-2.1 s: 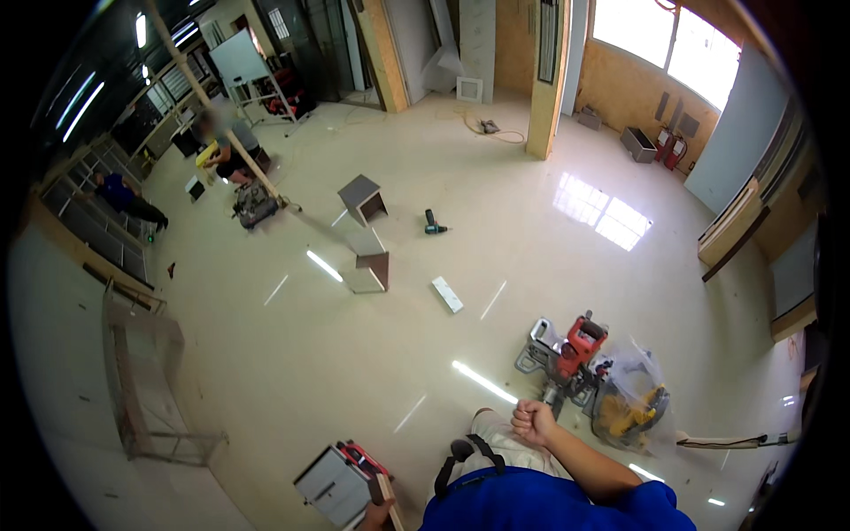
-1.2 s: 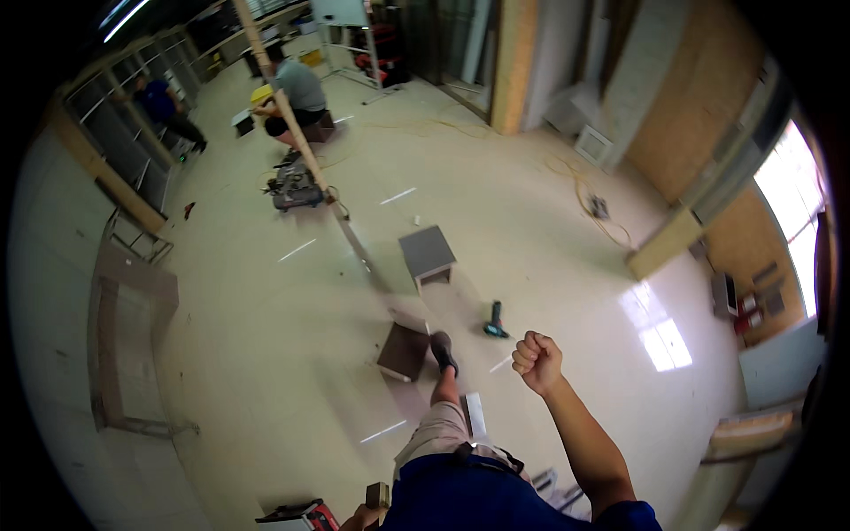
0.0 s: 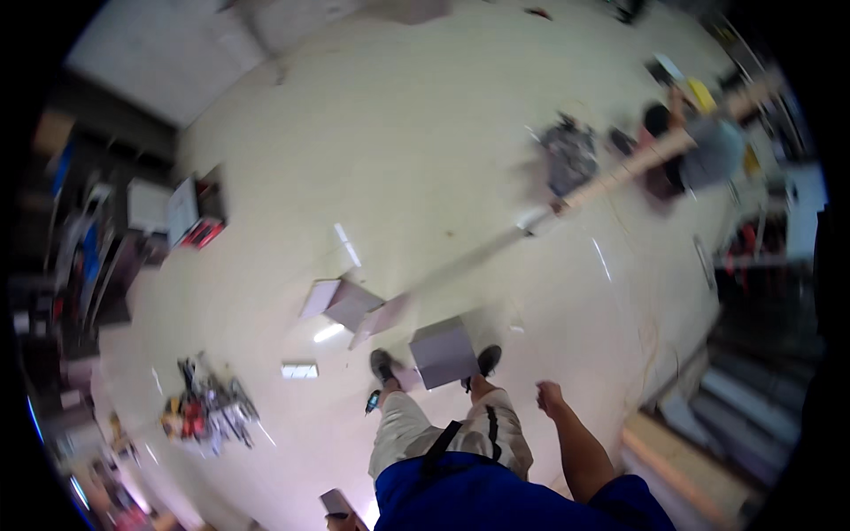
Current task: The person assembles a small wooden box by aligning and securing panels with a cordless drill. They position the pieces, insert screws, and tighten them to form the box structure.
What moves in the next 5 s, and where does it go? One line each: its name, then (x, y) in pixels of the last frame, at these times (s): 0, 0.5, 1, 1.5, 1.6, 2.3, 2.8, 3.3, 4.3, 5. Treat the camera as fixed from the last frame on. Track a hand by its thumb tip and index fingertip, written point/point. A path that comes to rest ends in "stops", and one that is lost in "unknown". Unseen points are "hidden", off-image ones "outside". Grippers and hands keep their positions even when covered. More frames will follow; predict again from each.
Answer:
small brown chipboard panel: (336, 506) (329, 453) (293, 418) (304, 339) (290, 333) (315, 324) (325, 333) (311, 345) (347, 329) (349, 325)
small white-faced chipboard panel: (347, 507) (344, 456) (295, 408) (306, 335) (293, 329) (322, 318) (329, 324) (333, 292) (368, 297) (365, 295)
left hand: (345, 510)/(332, 513) (337, 452)/(325, 455) (284, 408)/(286, 415) (300, 334)/(305, 340) (289, 329)/(297, 330) (316, 322)/(318, 314) (320, 328)/(311, 329) (302, 343)/(303, 338) (341, 320)/(336, 319) (341, 319)/(341, 322)
right hand: (534, 387)/(540, 393) (487, 336)/(492, 341) (404, 299)/(412, 301) (358, 287)/(363, 285) (338, 285)/(341, 281) (328, 323)/(330, 319) (321, 325)/(324, 324) (333, 302)/(332, 284) (360, 299)/(366, 292) (353, 295)/(362, 291)

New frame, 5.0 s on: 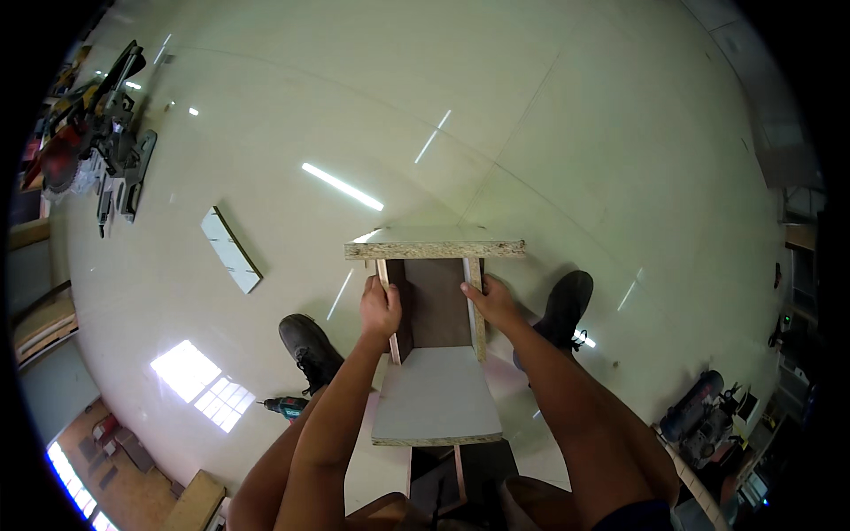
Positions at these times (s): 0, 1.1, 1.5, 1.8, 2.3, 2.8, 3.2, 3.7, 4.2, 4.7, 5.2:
small white-faced chipboard panel: (474, 309) (483, 305) (479, 309) (480, 309) (484, 316) (464, 320) (468, 327) (466, 331) (460, 327) (466, 327) (469, 329)
left hand: (392, 287)/(385, 286) (395, 296)/(379, 283) (393, 297)/(378, 283) (392, 298)/(378, 283) stops
right hand: (461, 287)/(472, 287) (479, 279)/(480, 285) (472, 284)/(476, 290) (474, 289)/(478, 289) (472, 326)/(481, 302) (451, 314)/(461, 302) (456, 299)/(465, 297) (461, 294)/(469, 296) (455, 293)/(473, 296) (465, 292)/(474, 286) (466, 291)/(475, 295)

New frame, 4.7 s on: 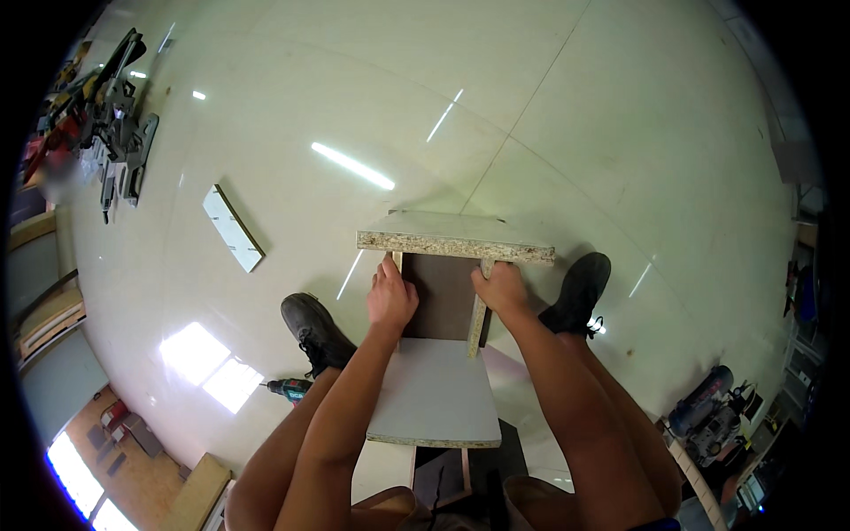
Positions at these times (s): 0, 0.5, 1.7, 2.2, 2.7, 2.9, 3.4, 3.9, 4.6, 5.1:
small white-faced chipboard panel: (479, 309) (486, 311) (486, 277) (482, 287) (478, 283) (484, 285) (485, 284) (484, 284) (490, 285) (490, 287)
left hand: (405, 284)/(389, 258) (403, 283)/(385, 259) (328, 317)/(314, 299) (234, 506)/(197, 476) outside/(214, 493) outside/(219, 498) outside/(224, 501) outside/(227, 503) outside/(230, 507) outside/(230, 505)
right hand: (479, 272)/(488, 266) (480, 271)/(490, 275) (459, 294)/(465, 293) (459, 294)/(460, 290) (450, 295)/(456, 290) (456, 295)/(461, 292) (459, 295)/(464, 292) (455, 295)/(461, 294) (460, 300)/(464, 296) (461, 300)/(467, 297)

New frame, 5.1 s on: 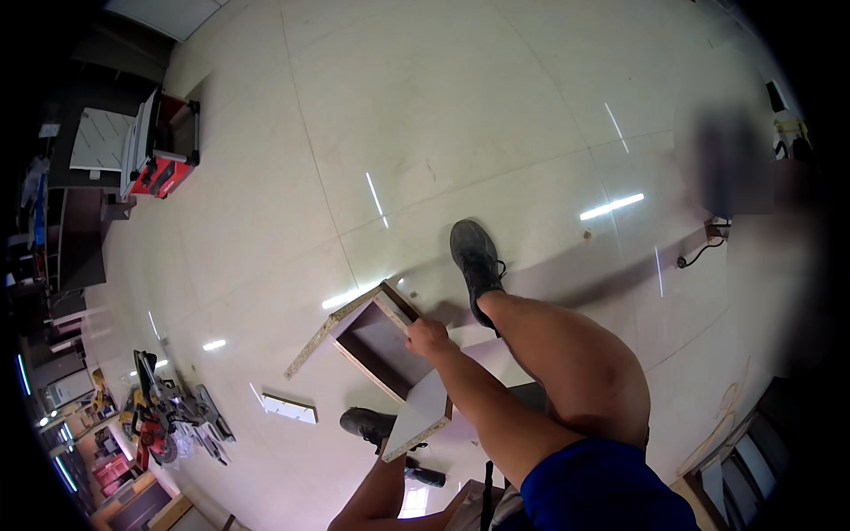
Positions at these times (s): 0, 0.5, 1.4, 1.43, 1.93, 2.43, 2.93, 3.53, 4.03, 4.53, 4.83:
handful of screws: hidden hidden hidden hidden hidden hidden hidden (507, 497) outside (408, 479) (390, 457)
left hand: outside outside outside outside outside outside (442, 503)/(459, 477) (460, 486)/(479, 491) outside outside (360, 454)/(363, 452)
right hand: (410, 342)/(416, 336) (411, 343)/(421, 334) (424, 337)/(437, 326) (424, 337)/(437, 325) (420, 341)/(438, 328) (440, 319)/(452, 330) (424, 506)/(428, 494) outside outside outside (425, 466)/(416, 442)

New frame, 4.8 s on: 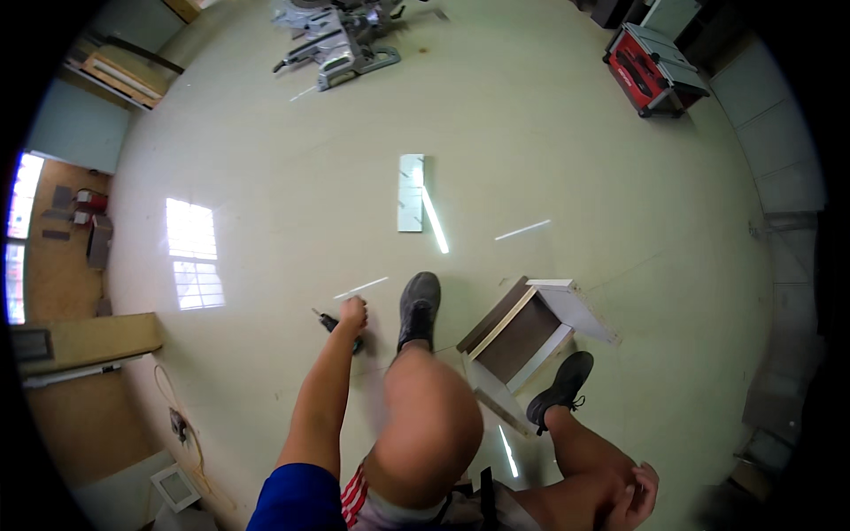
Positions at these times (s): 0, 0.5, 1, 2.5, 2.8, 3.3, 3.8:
teal cordless drill: (333, 327) (333, 327) (333, 327) (158, 453) outside outside outside
handful of screws: (407, 359) (383, 302) (395, 306) stops
left hand: (366, 296)/(370, 300) (367, 303)/(366, 296) (419, 298)/(423, 257) (194, 475)/(192, 422) outside outside outside
right hand: (624, 486)/(636, 474) (629, 475)/(647, 464) (423, 325)/(422, 295) (579, 460)/(578, 452) outside outside unknown

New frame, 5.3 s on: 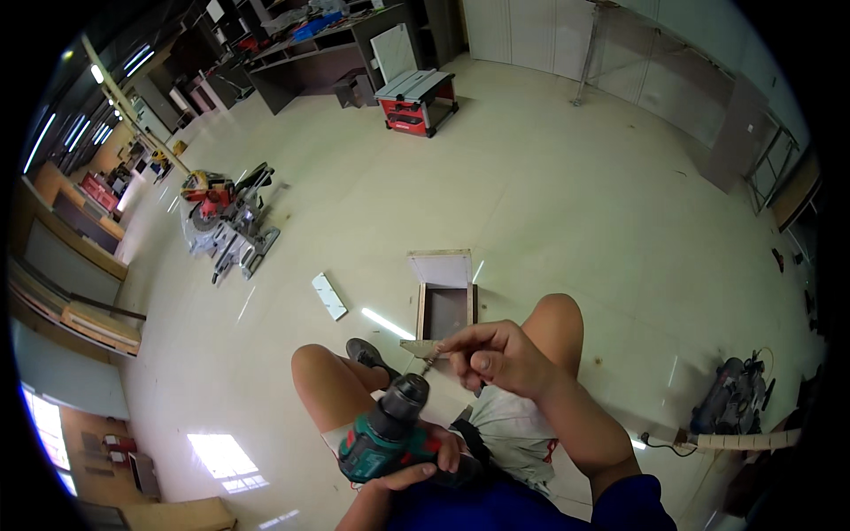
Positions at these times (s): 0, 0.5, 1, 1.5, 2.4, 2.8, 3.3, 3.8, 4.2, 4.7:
teal cordless drill: (388, 438) (304, 371) (340, 361) (376, 396) (414, 410) (408, 412) (410, 411) stops
single screw: (433, 358) (336, 267) (364, 313) (383, 351) (425, 368) (419, 369) stops
left hand: (430, 470)/(448, 447) (343, 387)/(332, 338) (351, 369)/(356, 350) (384, 396)/(387, 386) (420, 413)/(426, 401) (415, 414)/(421, 403) (417, 414)/(423, 402) stops
right hand: (471, 359)/(442, 350) (458, 269)/(455, 274) (436, 326)/(441, 327) (423, 339)/(436, 343) (423, 348)/(438, 353) stops

